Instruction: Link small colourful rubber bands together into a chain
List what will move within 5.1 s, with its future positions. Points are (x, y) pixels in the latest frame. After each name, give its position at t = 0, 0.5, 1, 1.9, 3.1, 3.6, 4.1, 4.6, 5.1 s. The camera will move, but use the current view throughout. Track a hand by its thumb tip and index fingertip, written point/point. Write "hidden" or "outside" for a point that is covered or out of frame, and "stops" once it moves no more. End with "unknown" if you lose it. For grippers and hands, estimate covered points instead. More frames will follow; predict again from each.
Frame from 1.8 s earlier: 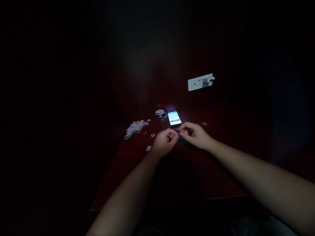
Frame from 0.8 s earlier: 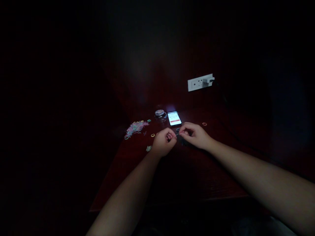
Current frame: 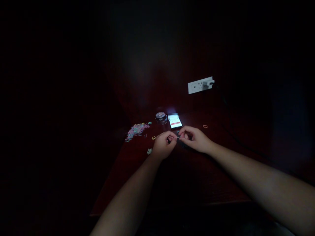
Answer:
rubber band chain: (178, 138) (179, 138) (179, 136) (184, 130) (184, 132) stops
left hand: (176, 139)/(177, 139) (177, 139)/(177, 138) (177, 138)/(176, 139) (161, 134)/(161, 135) (143, 152)/(143, 154) (148, 151)/(146, 153) (141, 142)/(141, 141) (144, 158)/(140, 158) (146, 156)/(144, 159)
right hand: (180, 139)/(180, 137) (180, 138)/(180, 139) (182, 135)/(180, 137) (185, 130)/(184, 132) (183, 132)/(189, 133) stops

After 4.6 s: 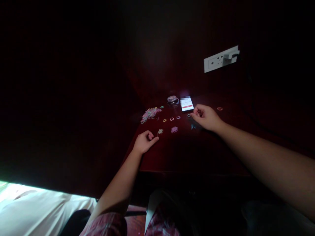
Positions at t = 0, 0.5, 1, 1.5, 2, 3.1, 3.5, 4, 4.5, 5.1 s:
left hand: (156, 136)/(153, 136) (157, 135)/(156, 137) (156, 132)/(156, 134) (154, 125)/(155, 129) (160, 118)/(158, 119) (159, 116)/(159, 117) (160, 115)/(161, 117) (185, 114)/(185, 114) (185, 118)/(186, 119) (185, 119)/(185, 119)
right hand: (190, 115)/(196, 116) (190, 115)/(196, 116) (190, 116)/(196, 117) (189, 117)/(195, 117) (190, 116)/(195, 117) (190, 116)/(197, 118) (190, 116)/(194, 116) (188, 116)/(186, 112) (189, 116)/(189, 118) (189, 117)/(191, 118)

